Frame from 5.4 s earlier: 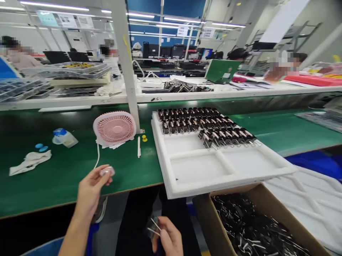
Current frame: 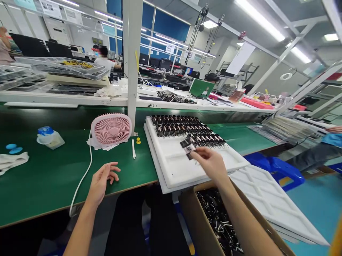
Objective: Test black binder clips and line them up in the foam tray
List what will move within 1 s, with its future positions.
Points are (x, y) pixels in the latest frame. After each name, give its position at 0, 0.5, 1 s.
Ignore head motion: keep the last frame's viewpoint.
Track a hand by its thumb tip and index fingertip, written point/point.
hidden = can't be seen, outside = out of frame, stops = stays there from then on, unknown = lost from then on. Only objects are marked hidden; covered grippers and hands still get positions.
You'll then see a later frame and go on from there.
small pink watch case: (189, 148) (189, 139) (188, 137)
black binder clip: (185, 143) (185, 138) (186, 136)
black binder clip: (191, 154) (191, 142) (190, 143)
left hand: (110, 164)/(116, 163) (112, 166)/(116, 165) (119, 163)/(120, 163)
right hand: (189, 155)/(191, 154) (188, 142)/(191, 143) (247, 145)/(242, 149)

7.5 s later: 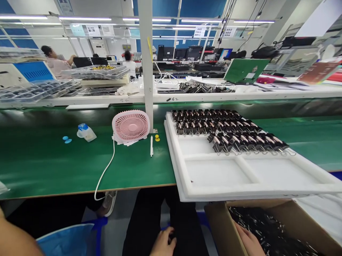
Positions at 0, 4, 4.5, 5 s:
small pink watch case: hidden (108, 154) (105, 156) (115, 166)
left hand: (174, 240)/(173, 231) (144, 213)/(147, 223) (111, 152)/(107, 155) (119, 167)/(115, 161)

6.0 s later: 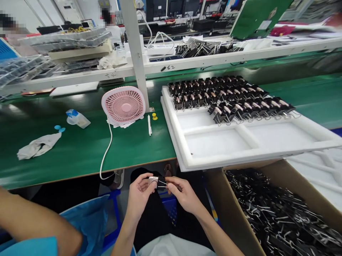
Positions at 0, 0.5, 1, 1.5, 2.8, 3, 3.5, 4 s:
small pink watch case: (153, 181) (139, 181) (139, 181) (146, 181) (168, 196) (167, 195) (183, 215) (223, 112)
black binder clip: (161, 184) (141, 191) (140, 192) (144, 190) (159, 196) (157, 197) (171, 213) (217, 108)
black binder clip: hidden hidden hidden hidden (176, 201) (174, 201) (192, 215) (226, 120)
left hand: (156, 181)/(151, 175) (141, 183)/(136, 173) (140, 183)/(138, 174) (148, 180)/(145, 173) (172, 201)/(172, 193) (171, 199)/(171, 191) (154, 180)/(160, 173) (150, 185)/(150, 183)
right hand: (166, 183)/(162, 181) (240, 179)/(234, 184) (236, 183)/(240, 185) (267, 177)/(267, 182) (183, 199)/(173, 198) (182, 198)/(173, 196) (192, 220)/(180, 200) (222, 120)/(229, 116)

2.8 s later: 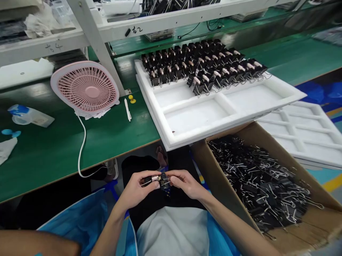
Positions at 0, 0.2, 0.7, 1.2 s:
small pink watch case: (156, 178) (155, 178) (169, 192) (200, 80)
black binder clip: (147, 181) (146, 181) (159, 194) (193, 76)
black binder clip: (164, 181) (163, 181) (179, 190) (203, 88)
left hand: (160, 182)/(160, 174) (159, 180)/(160, 172) (137, 168)/(146, 158) (141, 171)/(141, 169)
right hand: (170, 178)/(162, 178) (169, 176)/(162, 176) (179, 194)/(167, 179) (199, 90)/(206, 84)

